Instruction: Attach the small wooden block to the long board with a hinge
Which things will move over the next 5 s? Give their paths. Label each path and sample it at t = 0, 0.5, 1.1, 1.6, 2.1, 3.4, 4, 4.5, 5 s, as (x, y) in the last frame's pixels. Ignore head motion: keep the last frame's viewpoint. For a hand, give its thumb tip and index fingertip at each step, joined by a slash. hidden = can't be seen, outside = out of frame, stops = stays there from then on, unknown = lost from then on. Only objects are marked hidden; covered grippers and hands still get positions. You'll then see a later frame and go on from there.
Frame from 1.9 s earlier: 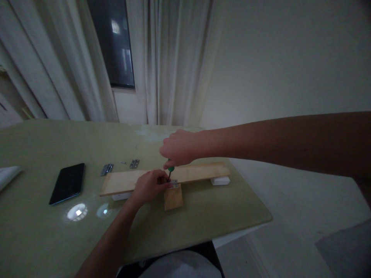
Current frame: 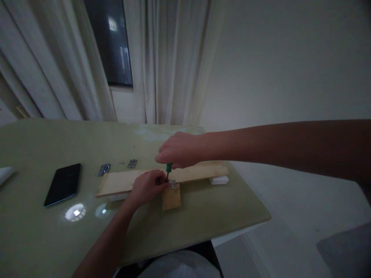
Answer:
green-handled screwdriver: (169, 166) (169, 165) (172, 166) (183, 149) (196, 141) (201, 143) (199, 149) (192, 152) (187, 154)
small screw: (121, 163) (121, 163) (121, 163) (121, 163) hidden hidden hidden (176, 180) (174, 180)
left hand: (169, 183)/(164, 184) (169, 183)/(163, 184) (169, 183)/(164, 184) (166, 179)/(165, 178) (122, 164)/(121, 162) (171, 179)/(175, 181) (175, 182)/(177, 183) (173, 180)/(175, 178) (174, 181)/(174, 181)
right hand: (173, 166)/(167, 163) (173, 163)/(167, 162) (173, 166)/(171, 161) (182, 153)/(185, 145) (189, 140)/(195, 138) (194, 144)/(201, 141) (192, 151)/(198, 144) (186, 153)/(190, 146) (185, 156)/(185, 149)

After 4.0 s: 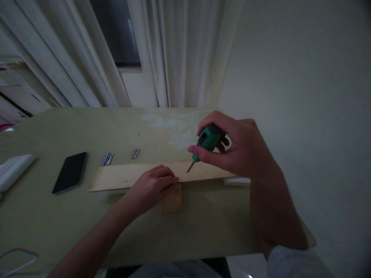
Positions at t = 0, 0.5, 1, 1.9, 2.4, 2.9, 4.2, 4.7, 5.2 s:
green-handled screwdriver: (203, 147) (191, 151) (185, 153) (174, 159) (164, 165) (170, 166) (165, 166) (181, 164) (178, 163)
small screw: hidden (177, 179) (175, 178) (175, 182) (167, 186) (146, 201) (170, 186) (168, 186) (163, 187)
right hand: (191, 151)/(202, 138) (181, 153)/(189, 141) (182, 156)/(181, 145) (170, 163)/(147, 141) (171, 161)/(146, 150) (165, 168)/(150, 156) (163, 162)/(148, 152) (169, 154)/(177, 148) (175, 167)/(179, 154)

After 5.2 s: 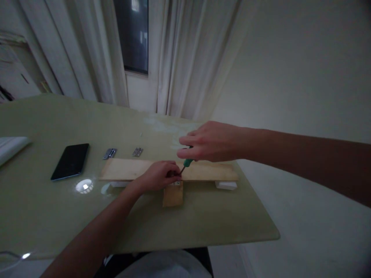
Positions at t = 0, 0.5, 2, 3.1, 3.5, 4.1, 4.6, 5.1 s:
green-handled screwdriver: (189, 161) (192, 158) (182, 159) (186, 160) (189, 160) (186, 158) stops
right hand: (187, 163)/(189, 154) (191, 159)/(187, 152) (179, 159)/(179, 152) (185, 157)/(185, 149) (189, 164)/(183, 153) (185, 163)/(182, 155) (188, 163)/(187, 155) (182, 164)/(183, 155)

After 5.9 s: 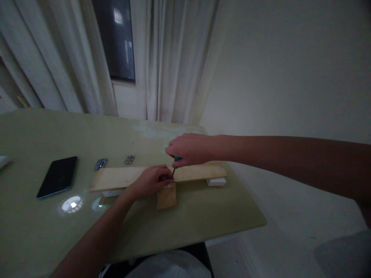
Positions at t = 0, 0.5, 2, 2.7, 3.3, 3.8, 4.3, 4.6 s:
right hand: (174, 165)/(175, 158) (181, 168)/(172, 162) (175, 168)/(175, 163) (177, 165)/(175, 165) (181, 171)/(186, 160) (180, 168)/(180, 161) (178, 162)/(171, 160) (181, 169)/(182, 159)

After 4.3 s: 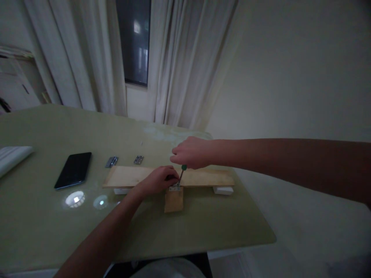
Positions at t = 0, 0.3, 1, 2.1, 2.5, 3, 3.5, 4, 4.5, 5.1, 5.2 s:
left hand: (176, 180)/(178, 183) (176, 180)/(178, 182) (176, 180)/(177, 183) (177, 180)/(178, 182) (177, 180)/(178, 183) (177, 180)/(178, 183) (177, 180)/(178, 182) (173, 174)/(172, 170) stops
right hand: (189, 165)/(181, 163) (190, 173)/(192, 163) (182, 171)/(180, 159) (184, 163)/(182, 154) (181, 165)/(183, 156) (181, 163)/(182, 156) (185, 159)/(184, 145) (188, 163)/(188, 150) (190, 161)/(191, 150) (183, 157)/(181, 145) (184, 156)/(182, 144)

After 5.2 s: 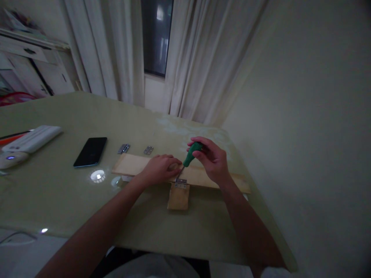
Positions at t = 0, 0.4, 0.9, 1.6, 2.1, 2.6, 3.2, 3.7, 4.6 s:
green-handled screwdriver: (189, 158) (188, 160) (213, 161) (204, 162) stops
small wooden block: (179, 197) (179, 197) (179, 197) (183, 181) (186, 181) (183, 194) (184, 171) (181, 196) (179, 198)
left hand: (180, 169)/(180, 166) (180, 169)/(180, 166) (180, 166)/(180, 164) (179, 183)/(187, 179) (181, 180)/(185, 180) (177, 201)/(186, 200) (186, 170)/(180, 172) (174, 206)/(184, 203) (167, 202)/(180, 179)
right hand: (194, 153)/(193, 140) (190, 160)/(190, 144) (226, 155)/(228, 159) (208, 163)/(215, 168) (208, 163)/(215, 168) (207, 163)/(212, 167) stops

